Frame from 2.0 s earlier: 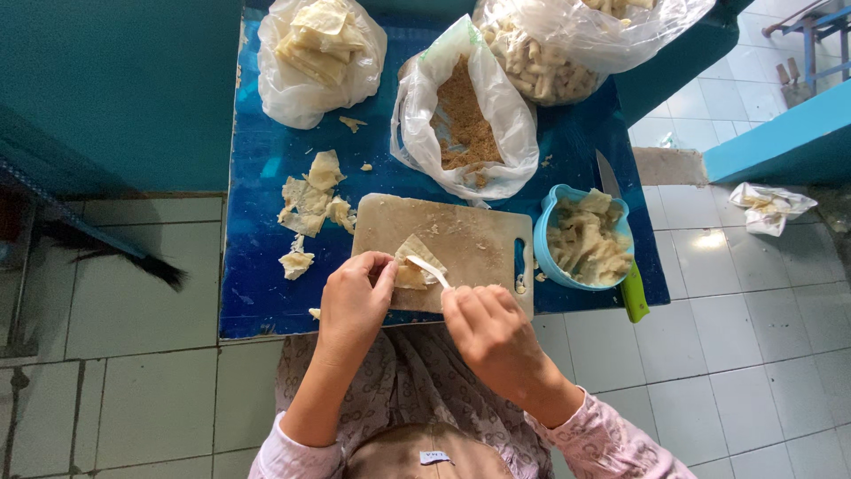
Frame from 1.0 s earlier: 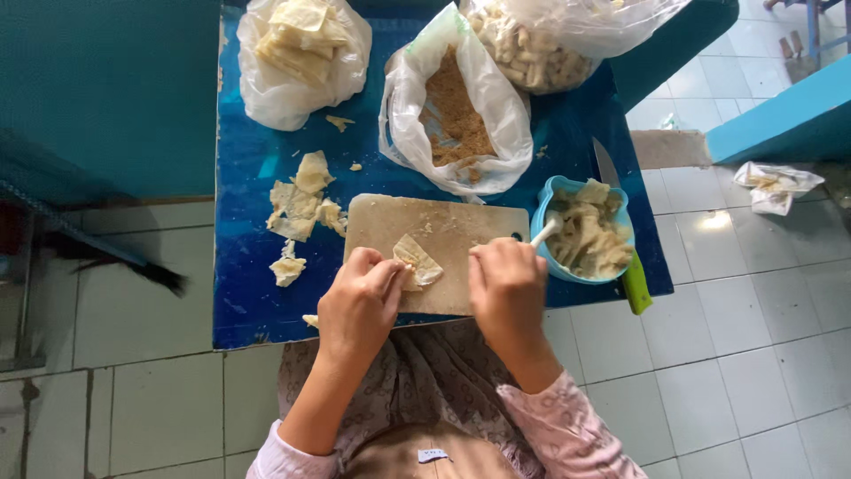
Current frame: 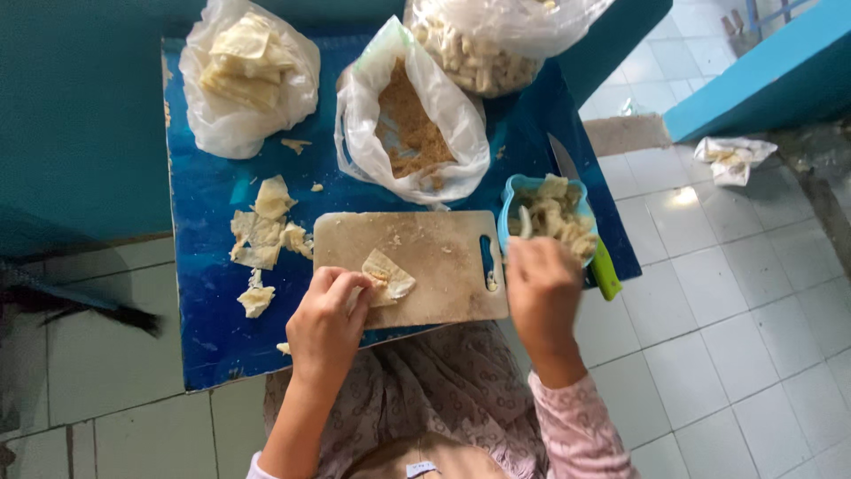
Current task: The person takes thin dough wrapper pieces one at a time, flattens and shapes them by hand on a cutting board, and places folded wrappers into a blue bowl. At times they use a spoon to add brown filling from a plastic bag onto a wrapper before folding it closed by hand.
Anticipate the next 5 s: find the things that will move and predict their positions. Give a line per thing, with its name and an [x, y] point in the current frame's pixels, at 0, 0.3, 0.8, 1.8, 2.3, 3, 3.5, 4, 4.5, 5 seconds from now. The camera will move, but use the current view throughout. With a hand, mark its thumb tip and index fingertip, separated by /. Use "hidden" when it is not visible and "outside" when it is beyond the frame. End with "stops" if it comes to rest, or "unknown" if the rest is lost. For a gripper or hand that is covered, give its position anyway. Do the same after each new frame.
small wooden spoon: [524, 224] [522, 193] [449, 151] stops
dough wrapper with filling: [386, 278] [387, 277] [388, 274] [378, 266] [380, 265] [377, 261] [377, 262] [377, 258] [377, 261] [376, 243]
left hand: [370, 289]/[364, 286] [371, 289]/[365, 287] [373, 283]/[367, 284] [372, 281]/[370, 269] [374, 302]/[373, 281] [373, 282]/[367, 278] [363, 292]/[368, 277] [371, 265]/[364, 262] [363, 281]/[366, 268] [349, 260]/[350, 211]
right hand: [513, 246]/[516, 236] [555, 217]/[551, 210] [458, 202]/[459, 194] [386, 275]/[387, 267] [394, 284]/[393, 275] [387, 275]/[392, 272] [387, 282]/[389, 275] [383, 277]/[380, 266] [384, 274]/[383, 264] [405, 252]/[386, 208]

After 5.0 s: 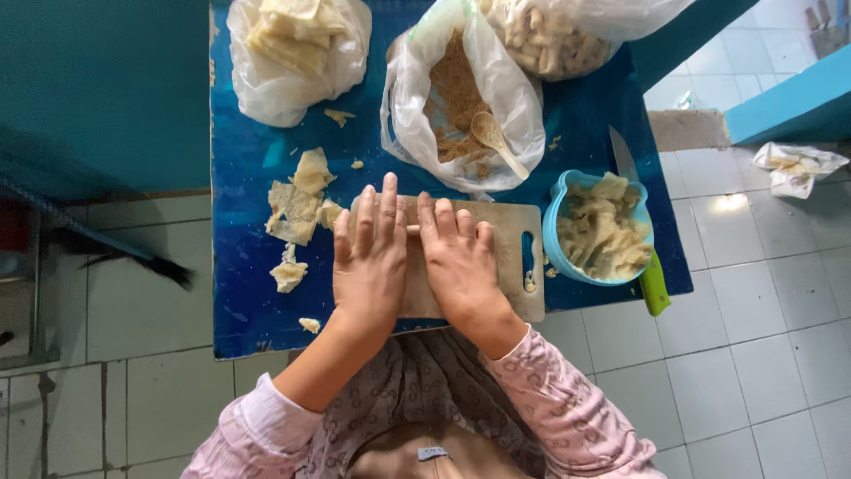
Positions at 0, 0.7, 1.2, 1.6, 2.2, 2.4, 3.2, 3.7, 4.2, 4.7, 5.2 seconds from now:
dough wrapper with filling: [412, 230] [481, 67] hidden hidden hidden hidden hidden hidden hidden hidden hidden
torn dough wrapper piece: [312, 170] [312, 170] [312, 170] [304, 119] [329, 161] [376, 180] [355, 138] [342, 143] stops
squarish dough wrapper piece: [293, 213] [293, 213] [293, 213] [293, 213] [293, 213] [293, 213] [293, 213] [275, 202] [294, 205] [382, 234] [424, 270]
left hand: [383, 245]/[389, 194] [263, 229]/[219, 195] [268, 224]/[243, 195] [263, 217]/[250, 193] [313, 173]/[315, 157] [325, 190]/[320, 154] [268, 227]/[259, 203] [293, 228]/[295, 218] [297, 200]/[319, 190] [375, 235]/[377, 219] [405, 262]/[406, 254]
right hand: [441, 243]/[427, 195] [508, 95]/[507, 95] outside [324, 135]/[328, 128] [355, 153]/[342, 159] [388, 154]/[381, 164] [339, 194]/[333, 180] [310, 193]/[307, 182] [323, 174]/[320, 168] [409, 224]/[402, 220] [447, 253]/[447, 247]

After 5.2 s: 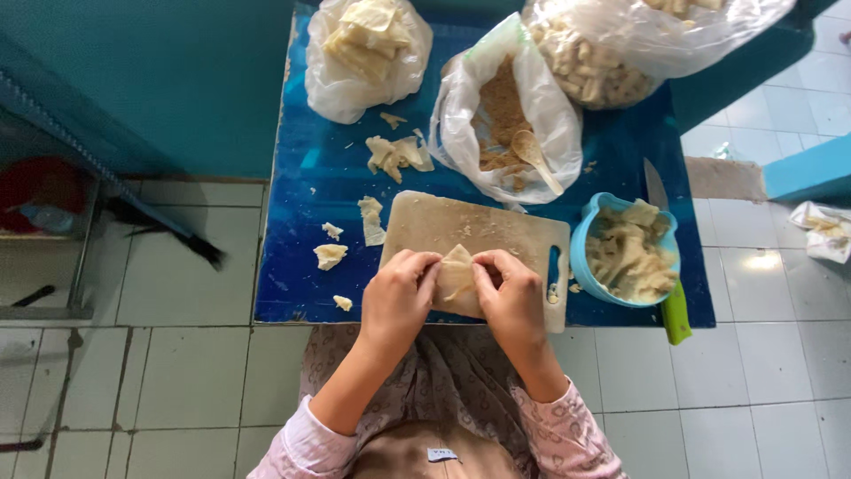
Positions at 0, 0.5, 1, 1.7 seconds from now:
small dough wrapper scrap: [371, 221] [371, 221] [366, 233] [466, 310]
left hand: [436, 268]/[438, 261] [396, 251]/[395, 246] [355, 236]/[352, 214] [454, 305]/[450, 297]
right hand: [476, 266]/[476, 261] [477, 262]/[476, 248] [380, 234]/[382, 233] [475, 310]/[479, 302]

